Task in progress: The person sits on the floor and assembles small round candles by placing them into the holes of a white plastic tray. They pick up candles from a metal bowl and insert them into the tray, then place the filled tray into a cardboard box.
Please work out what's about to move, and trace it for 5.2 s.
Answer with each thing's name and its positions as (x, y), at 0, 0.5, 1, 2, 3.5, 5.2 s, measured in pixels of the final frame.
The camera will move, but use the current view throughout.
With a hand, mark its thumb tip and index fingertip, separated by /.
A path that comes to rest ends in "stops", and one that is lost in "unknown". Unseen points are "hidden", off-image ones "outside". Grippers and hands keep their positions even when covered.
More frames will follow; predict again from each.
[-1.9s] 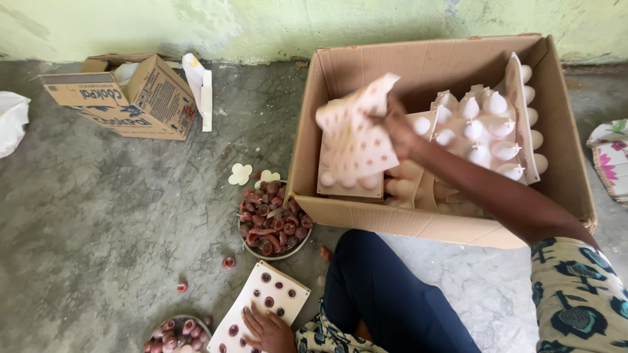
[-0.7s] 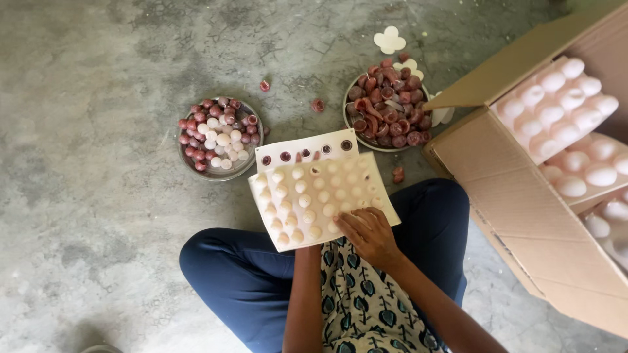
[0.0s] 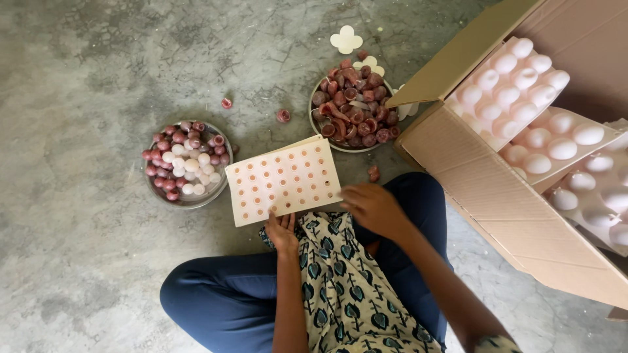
cream silicone mold with many small cavities: (284, 182) (282, 186) (280, 185) (272, 185) (270, 183) hidden
white silicone mold with large egg-shaped cavities: (508, 90) (507, 98) (504, 103) outside outside hidden
left hand: (268, 212)/(273, 208) (264, 213)/(271, 208) (260, 213)/(268, 207) (255, 210)/(265, 205) (254, 208)/(261, 204) (286, 184)/(283, 173)
right hand: (342, 205)/(339, 195) (518, 110)/(530, 105) (516, 121)/(551, 113) outside (477, 113)/(486, 109) unknown

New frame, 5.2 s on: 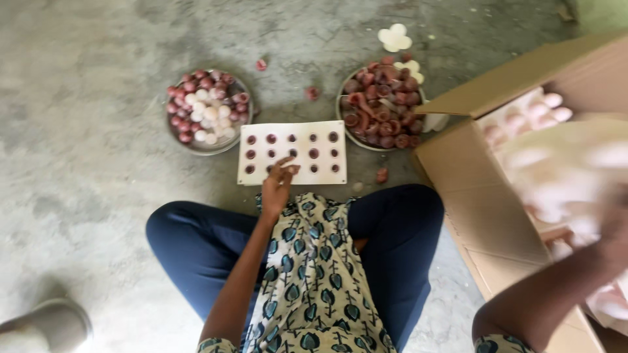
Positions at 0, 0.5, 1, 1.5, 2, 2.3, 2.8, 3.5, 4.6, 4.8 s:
pale pink silicone mold with fifteen round cavities: hidden (267, 150) (286, 150) (285, 148) (302, 156) (304, 150) (292, 149) (301, 155) (292, 156) (290, 158)
small round dark red candle: hidden hidden hidden hidden hidden hidden (195, 172) (175, 147) (243, 148) (243, 146)
left hand: (293, 169)/(294, 157) (222, 143)/(235, 134) (250, 152)/(248, 149) (249, 155)/(251, 158) (276, 163)/(266, 155) (267, 159)/(256, 151) (265, 155)/(258, 148) (261, 150)/(262, 147) (244, 146)/(256, 145) (243, 146)/(252, 142)

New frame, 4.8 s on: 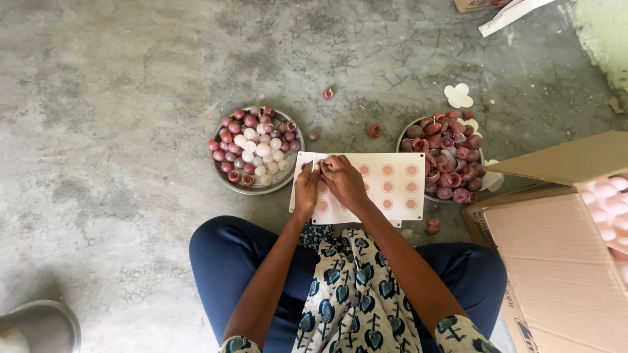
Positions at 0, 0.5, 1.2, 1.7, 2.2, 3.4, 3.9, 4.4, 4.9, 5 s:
pale pink silicone mold with fifteen round cavities: (368, 187) (367, 192) (366, 200) (365, 199) (362, 197) (363, 197) (366, 201) (369, 192) (365, 192) (367, 199)
small round dark red candle: (247, 180) (247, 180) (247, 180) (247, 180) (247, 180) (247, 180) (247, 180) (247, 180) (283, 170) (291, 168)
left hand: (318, 166)/(325, 165) (320, 168)/(321, 160) (318, 171)/(321, 162) (317, 164)/(322, 161) (312, 162)/(317, 162) (311, 163)/(313, 160) (314, 162)/(317, 162) (324, 167)/(323, 165) stops
right hand: (322, 177)/(322, 167) (326, 176)/(332, 166) (324, 173)/(336, 167) (322, 168)/(331, 163) (319, 166)/(327, 163) (315, 167)/(321, 162) (323, 170)/(327, 161) (265, 167)/(252, 169) (247, 184)/(248, 182) (245, 188)/(248, 186)

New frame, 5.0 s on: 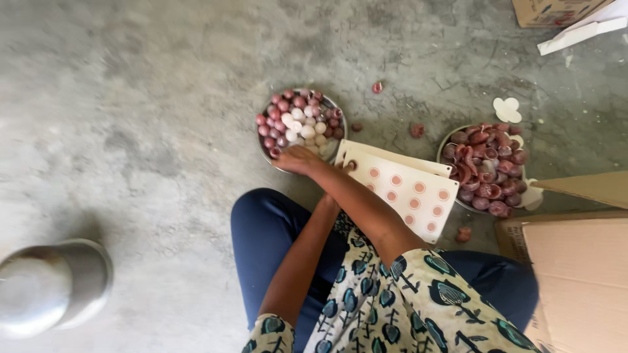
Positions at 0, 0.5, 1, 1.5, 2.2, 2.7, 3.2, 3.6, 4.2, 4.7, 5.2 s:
pale pink silicone mold with fifteen round cavities: (394, 194) (396, 194) (404, 190) (408, 197) (403, 193) (399, 193) (399, 197) (395, 196) (393, 188) (393, 171) (393, 168)
small round dark red candle: (351, 165) (354, 168) (366, 157) (370, 163) (370, 156) (369, 157) (367, 158) (365, 155) (363, 147) (350, 149) (348, 149)
small round dark red candle: (331, 150) (377, 143) (368, 172) (364, 177) (362, 168) (363, 165) (361, 163) (360, 162) (358, 160) (350, 162) (349, 161)
small round dark red candle: (275, 152) (275, 152) (275, 152) (275, 152) (275, 152) (275, 152) (275, 152) (275, 152) (275, 152) (276, 146) (277, 138)
left hand: (358, 163)/(354, 160) (353, 178)/(344, 162) (356, 163)/(355, 161) (359, 165)/(364, 174) (357, 161)/(365, 167) (363, 160)/(367, 157) (359, 157)/(362, 157) (354, 155)/(359, 153) (359, 163)/(353, 150) (357, 173)/(354, 165) (354, 171)/(354, 167)
right hand: (278, 163)/(281, 163) (370, 141)/(374, 131) (367, 178)/(372, 164) (361, 181)/(362, 170) (363, 175)/(368, 159) (363, 173)/(366, 161) (358, 166)/(368, 161) (355, 165)/(362, 159) (356, 159)/(371, 150) (270, 153)/(266, 151) (278, 143)/(275, 132)

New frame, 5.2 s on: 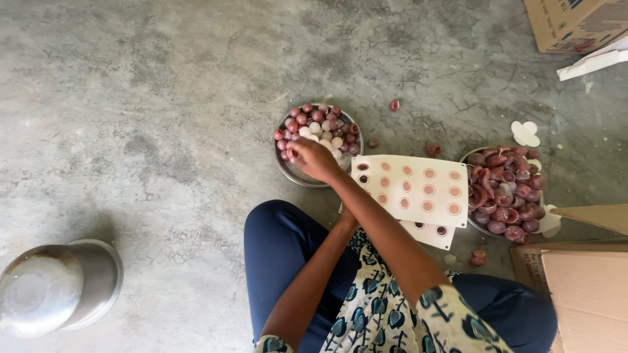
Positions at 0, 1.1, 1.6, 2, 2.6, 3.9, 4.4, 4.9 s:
pale pink silicone mold with fifteen round cavities: (407, 188) (424, 195) (421, 195) (417, 194) (419, 197) (417, 194) (414, 196) (418, 199)
small round dark red candle: (362, 167) (378, 172) (375, 173) (369, 173) (373, 172) (383, 165) (375, 166) (380, 168)
small round dark red candle: (363, 178) (379, 184) (376, 187) (369, 186) (373, 185) stops
small round dark red candle: (292, 154) (379, 204) (378, 205) (371, 204) (373, 201) stops
left hand: (368, 189)/(368, 185) (370, 194)/(371, 198) (370, 198)/(371, 198) (360, 193)/(365, 198) (363, 192)/(364, 199) (363, 189)/(367, 191) (364, 189)/(370, 194) (366, 191)/(371, 197)
right hand: (293, 159)/(291, 148) (377, 208)/(378, 198) (378, 213)/(374, 199) (371, 211)/(367, 200) (374, 209)/(371, 200) (370, 203)/(368, 194) (374, 199)/(372, 192) (369, 202)/(375, 198)

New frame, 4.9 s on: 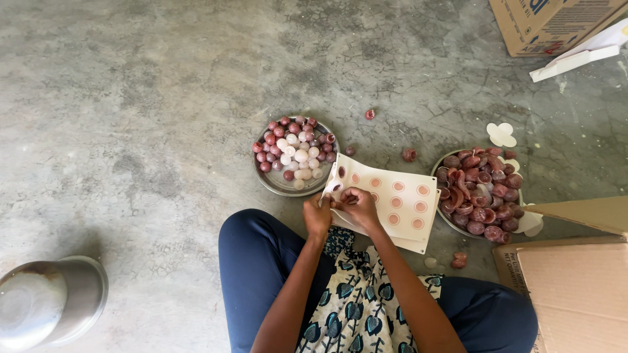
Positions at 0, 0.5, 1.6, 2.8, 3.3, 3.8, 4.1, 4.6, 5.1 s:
pale pink silicone mold with fifteen round cavities: (379, 200) (380, 201) (373, 207) stops
right hand: (334, 205)/(340, 201) (334, 202)/(338, 201) (336, 186)/(329, 183) (334, 191)/(342, 187) (337, 191)/(346, 185) (337, 189)/(343, 188) (338, 191)/(344, 188) (332, 198)/(328, 188) (330, 195)/(333, 188)

